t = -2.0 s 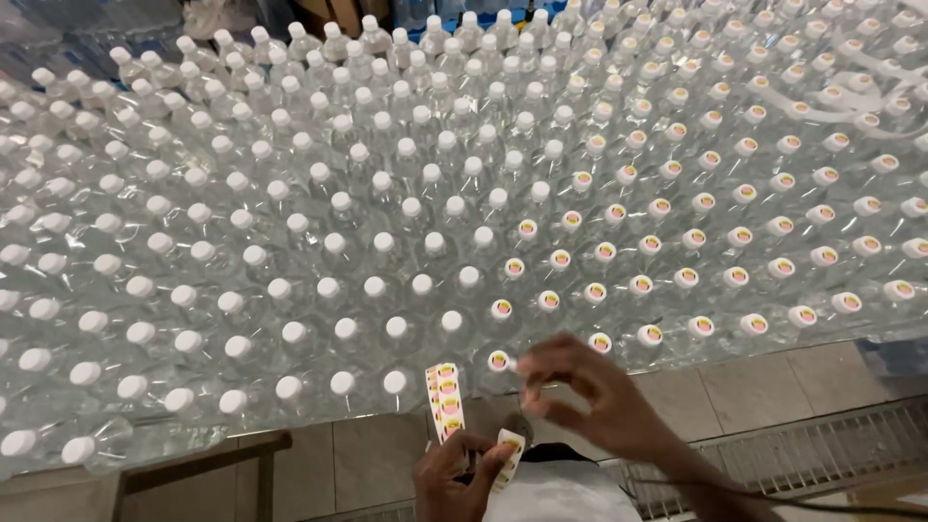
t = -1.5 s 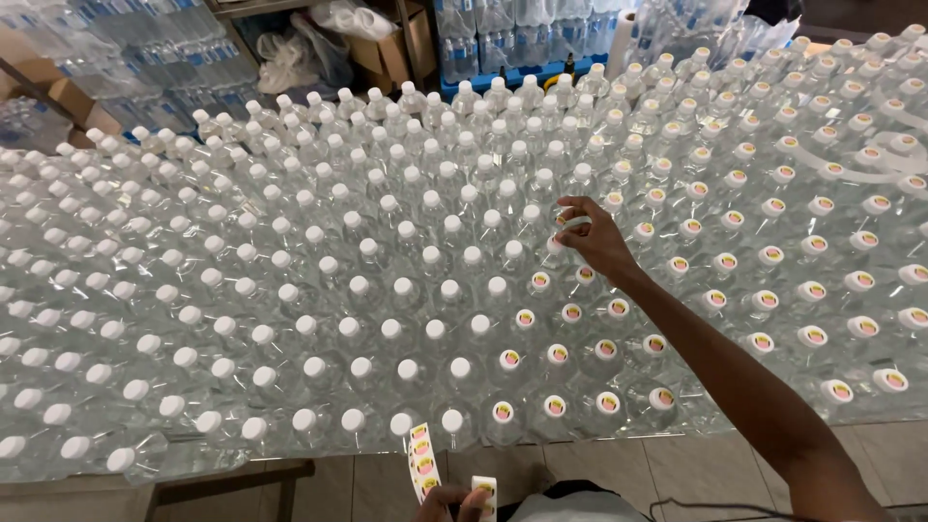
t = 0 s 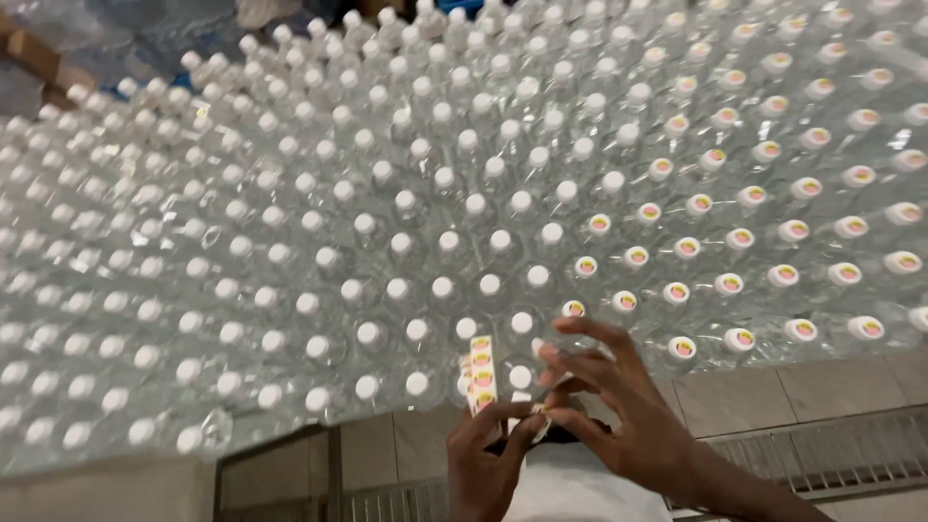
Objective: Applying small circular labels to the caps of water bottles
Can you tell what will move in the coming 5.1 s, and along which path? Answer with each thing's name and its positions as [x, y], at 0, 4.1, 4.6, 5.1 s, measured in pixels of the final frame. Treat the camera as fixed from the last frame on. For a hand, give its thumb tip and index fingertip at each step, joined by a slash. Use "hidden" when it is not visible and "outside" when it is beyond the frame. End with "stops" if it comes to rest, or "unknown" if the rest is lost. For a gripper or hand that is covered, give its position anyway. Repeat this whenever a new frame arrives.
strips of round pink and yellow labels: [481, 383] hidden hidden [462, 349]
right hand: [554, 405]/[544, 351] [594, 55]/[597, 54] [592, 60]/[595, 48] [542, 184]/[535, 180]

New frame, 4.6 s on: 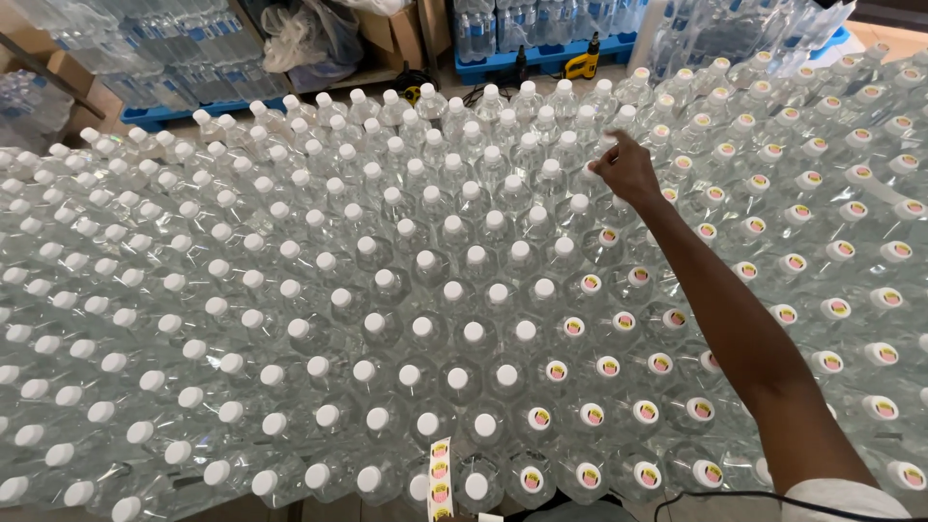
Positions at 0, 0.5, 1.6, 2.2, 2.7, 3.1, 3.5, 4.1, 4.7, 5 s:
strips of round pink and yellow labels: hidden [414, 475] outside outside outside outside outside outside outside outside
right hand: [590, 166]/[594, 154] [519, 306]/[513, 297] outside outside outside outside outside outside outside/[481, 512] [469, 502]/[476, 471]

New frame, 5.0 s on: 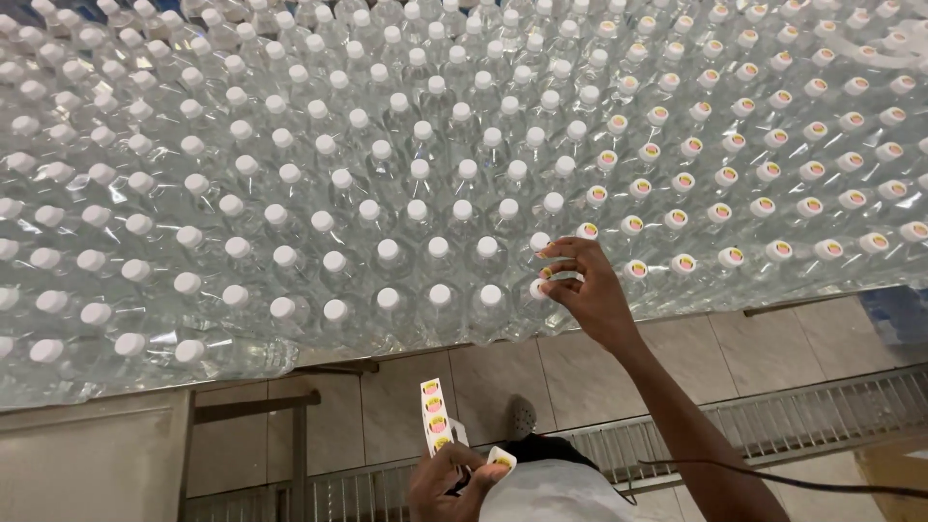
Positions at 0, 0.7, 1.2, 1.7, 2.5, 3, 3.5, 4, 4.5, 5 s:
strips of round pink and yellow labels: [438, 423] [448, 404] [440, 418] [435, 423] [431, 418] [422, 425] [421, 406] [418, 384] [438, 374] [449, 372]
left hand: [502, 460]/[481, 477] [512, 434]/[496, 452] [507, 443]/[492, 462] [501, 450]/[487, 467] [493, 447]/[480, 464] [486, 451]/[473, 470] [481, 422]/[467, 451] [481, 404]/[463, 423] [494, 392]/[490, 394] [504, 393]/[492, 367]
right hand: [544, 283]/[549, 255] [541, 272]/[546, 250] [490, 295]/[482, 275] [490, 271]/[489, 240] [538, 235]/[536, 208] [488, 245]/[494, 247] [480, 235]/[482, 239] [486, 404]/[475, 388] [509, 387]/[507, 383] [518, 389]/[514, 353]

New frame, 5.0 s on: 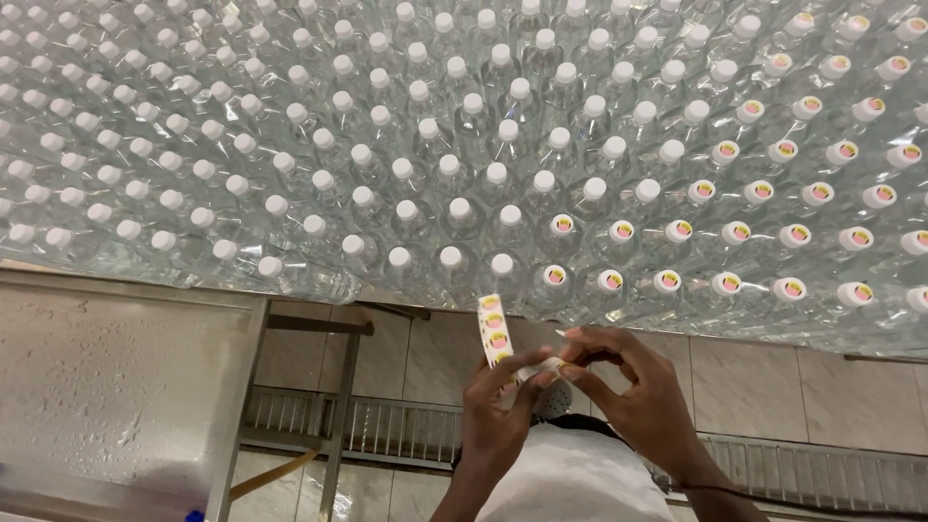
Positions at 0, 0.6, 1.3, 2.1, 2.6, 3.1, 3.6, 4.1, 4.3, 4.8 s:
strips of round pink and yellow labels: [497, 339] [508, 336] [551, 320] [584, 313] [552, 287] [497, 279] [527, 272] [524, 277] [526, 276] [531, 273]
left hand: [548, 373]/[541, 345] [558, 367]/[556, 365] [609, 357]/[603, 335] [652, 355]/[634, 330] [604, 335]/[576, 343] [529, 320]/[510, 332] [558, 311]/[543, 322] [562, 319]/[548, 329] stops
right hand: [564, 373]/[568, 337] [577, 369]/[577, 344] [627, 356]/[629, 317] [672, 349]/[678, 311] [660, 266]/[674, 241] [650, 175]/[664, 148] [650, 170]/[666, 142] [599, 177]/[597, 154] [599, 181]/[589, 161] [618, 136]/[622, 114]

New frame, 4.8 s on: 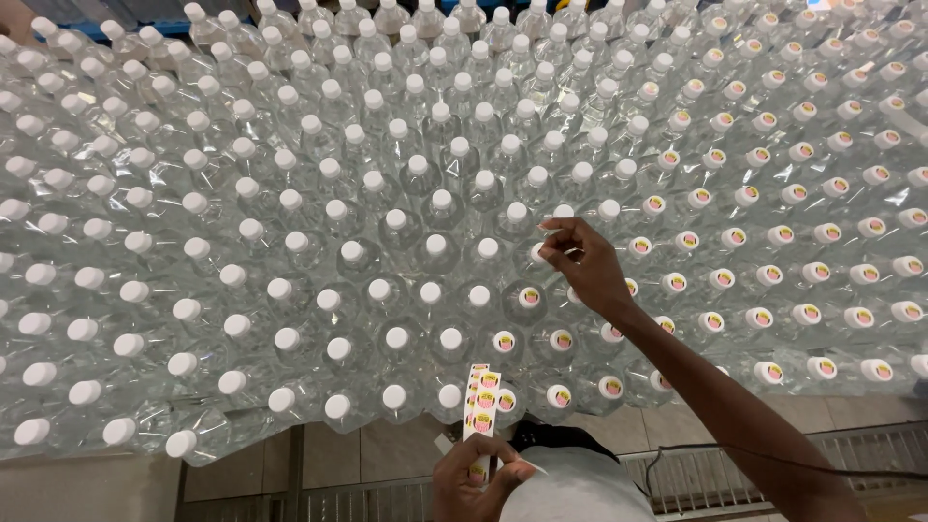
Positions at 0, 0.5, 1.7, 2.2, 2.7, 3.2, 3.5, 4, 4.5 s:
strips of round pink and yellow labels: [481, 410] [486, 409] [488, 377] [486, 364] [549, 362] [616, 360] [644, 380] [526, 442] [512, 506]
empty white label backing strip: hidden hidden hidden [523, 433] outside outside outside hidden hidden
left hand: [524, 459]/[511, 466] [530, 453]/[516, 462] [513, 420]/[515, 425] [519, 406]/[517, 394] unknown
right hand: [543, 251]/[544, 229] [541, 250]/[534, 225] [598, 239]/[595, 240] [560, 457]/[573, 454] outside unknown

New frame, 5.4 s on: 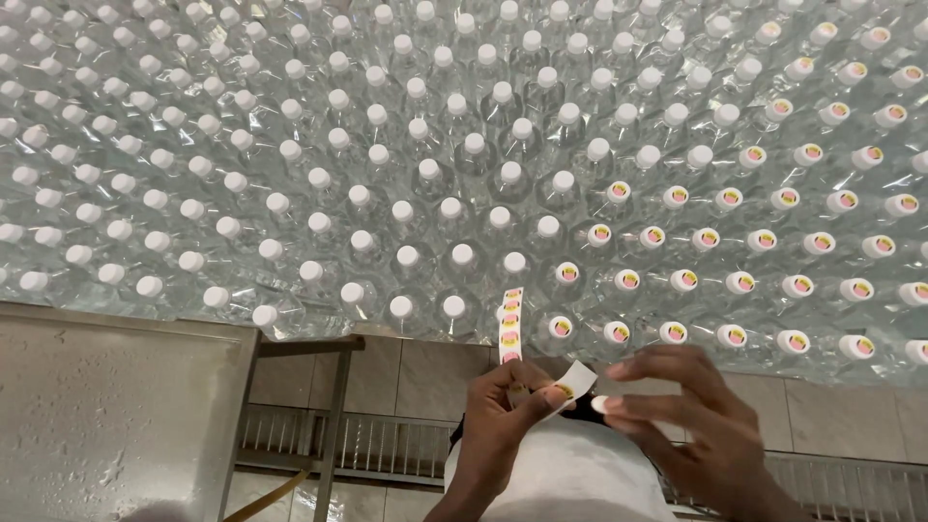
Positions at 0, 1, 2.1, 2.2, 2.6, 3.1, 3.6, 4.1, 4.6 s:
strips of round pink and yellow labels: [510, 335] [500, 326] [492, 314] [490, 310] [490, 306] [480, 302] [490, 295] [491, 301] [494, 316]
left hand: [565, 392]/[549, 402] [568, 381]/[561, 383] [555, 373]/[561, 365] [555, 373]/[556, 368] [556, 368]/[545, 373] [555, 369]/[559, 342] [566, 367]/[543, 368] [553, 371]/[524, 375] [551, 371]/[524, 383]
right hand: [616, 414]/[612, 403] [579, 386]/[574, 361] [570, 382]/[578, 333] [567, 378]/[572, 335] [568, 373]/[573, 341] [570, 369]/[583, 323] [586, 370]/[608, 338] [674, 316]/[710, 265] [755, 138]/[777, 103]

